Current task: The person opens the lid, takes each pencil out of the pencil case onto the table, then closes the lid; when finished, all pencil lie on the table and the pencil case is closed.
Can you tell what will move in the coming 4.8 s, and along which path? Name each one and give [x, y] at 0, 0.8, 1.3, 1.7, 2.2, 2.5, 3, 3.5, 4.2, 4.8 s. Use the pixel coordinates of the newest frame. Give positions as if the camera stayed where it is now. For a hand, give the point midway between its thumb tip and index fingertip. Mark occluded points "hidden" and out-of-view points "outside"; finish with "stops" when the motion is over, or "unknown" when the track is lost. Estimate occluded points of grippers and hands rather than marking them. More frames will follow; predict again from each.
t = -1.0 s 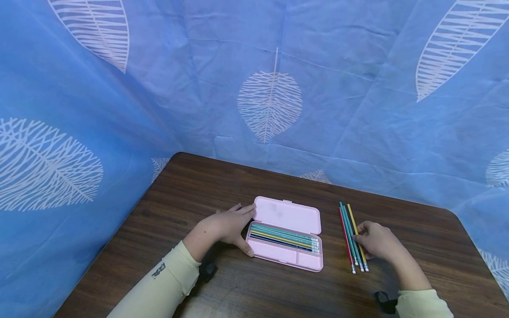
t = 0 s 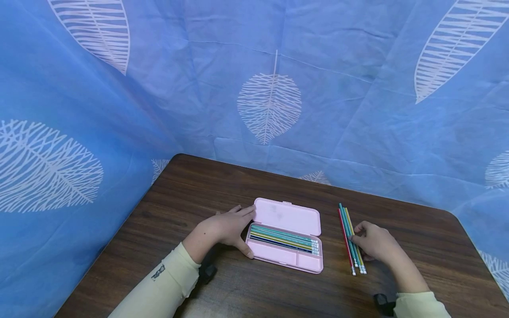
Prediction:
right hand: [359, 235] [306, 241] [296, 245] [293, 245] [290, 246] stops

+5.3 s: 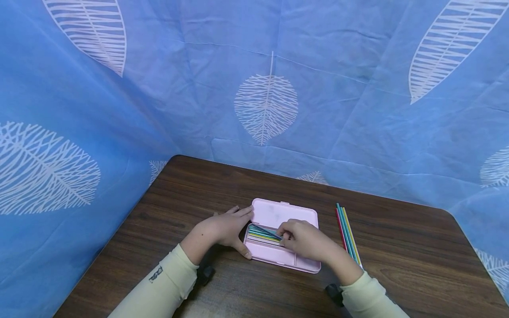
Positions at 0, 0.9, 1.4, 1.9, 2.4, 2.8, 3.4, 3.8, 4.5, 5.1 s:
dark blue pencil: [284, 239] [308, 238] [338, 242] [361, 242] [360, 242] [357, 242] [352, 239] stops
right hand: [286, 240] [306, 234] [337, 235] [360, 232] [360, 232] [360, 234] [346, 230] [316, 236] [289, 246] [286, 248]

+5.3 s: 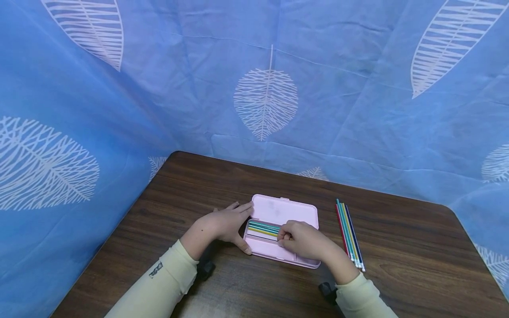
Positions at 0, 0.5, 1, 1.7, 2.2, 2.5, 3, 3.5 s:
dark blue pencil: [278, 240] [279, 241] [279, 240] [280, 238] [288, 235] [298, 235] [321, 235] [350, 238]
right hand: [286, 243] [286, 244] [284, 242] [281, 239] [289, 233] [298, 230] [321, 228] [352, 226]

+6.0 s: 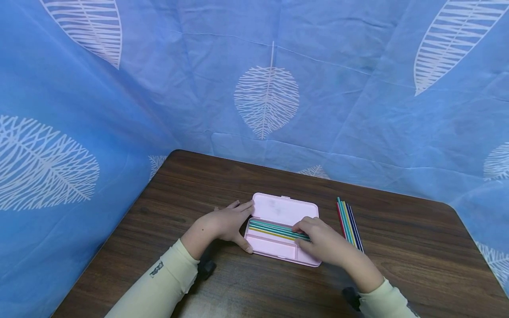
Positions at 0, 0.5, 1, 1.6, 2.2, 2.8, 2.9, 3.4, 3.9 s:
right hand: [299, 237] [291, 240] stops

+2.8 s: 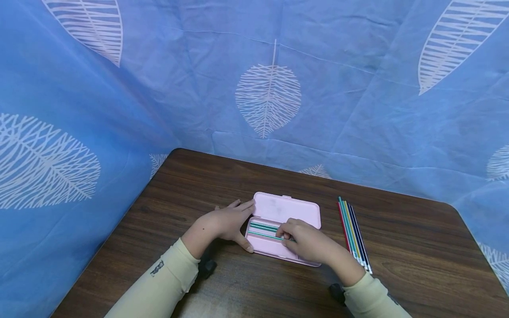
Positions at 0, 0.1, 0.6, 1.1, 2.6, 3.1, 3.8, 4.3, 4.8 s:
teal pencil: [282, 238] [282, 238] [282, 238] [286, 239] [327, 234] [351, 239] [367, 240] stops
right hand: [286, 240] [286, 240] [286, 240] [289, 240] [328, 231] [353, 233] [370, 233] stops

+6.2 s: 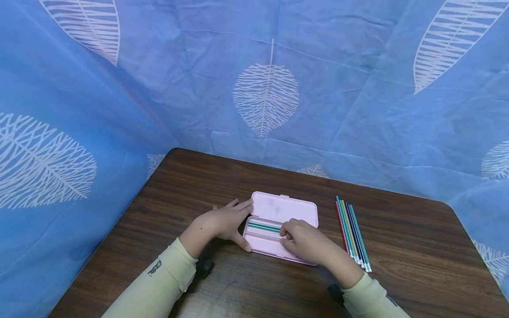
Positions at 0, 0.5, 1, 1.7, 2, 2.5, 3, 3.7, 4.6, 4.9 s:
yellow pencil: hidden [278, 239] [279, 239] [281, 237] [284, 237] [296, 235] [310, 235] [336, 233] [368, 240] [368, 240]
right hand: [288, 241] [284, 241] [283, 239] [285, 239] [288, 237] [297, 235] [311, 233] [338, 229] [372, 233] [370, 234]

